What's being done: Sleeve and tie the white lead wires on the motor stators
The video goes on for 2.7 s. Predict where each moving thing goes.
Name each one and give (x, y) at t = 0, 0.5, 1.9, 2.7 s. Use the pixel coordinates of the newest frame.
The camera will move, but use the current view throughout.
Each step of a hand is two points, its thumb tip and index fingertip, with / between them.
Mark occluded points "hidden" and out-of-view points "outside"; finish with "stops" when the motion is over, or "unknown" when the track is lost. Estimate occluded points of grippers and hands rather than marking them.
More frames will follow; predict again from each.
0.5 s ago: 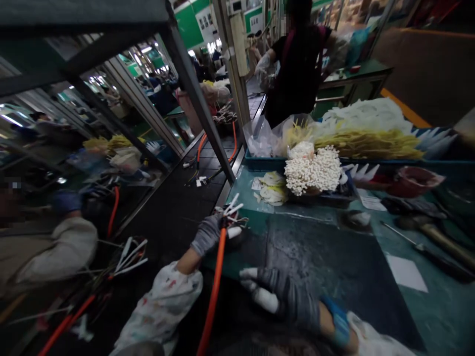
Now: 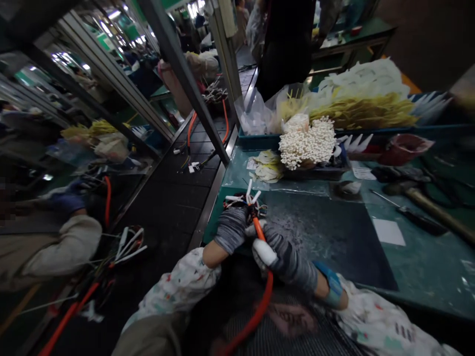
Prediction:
motor stator with orange cable and white lead wires: (249, 210) (260, 218) (260, 223) (258, 224)
left hand: (260, 217)/(254, 210) (274, 236)/(268, 225) (244, 234)/(245, 233) (285, 211)/(290, 205)

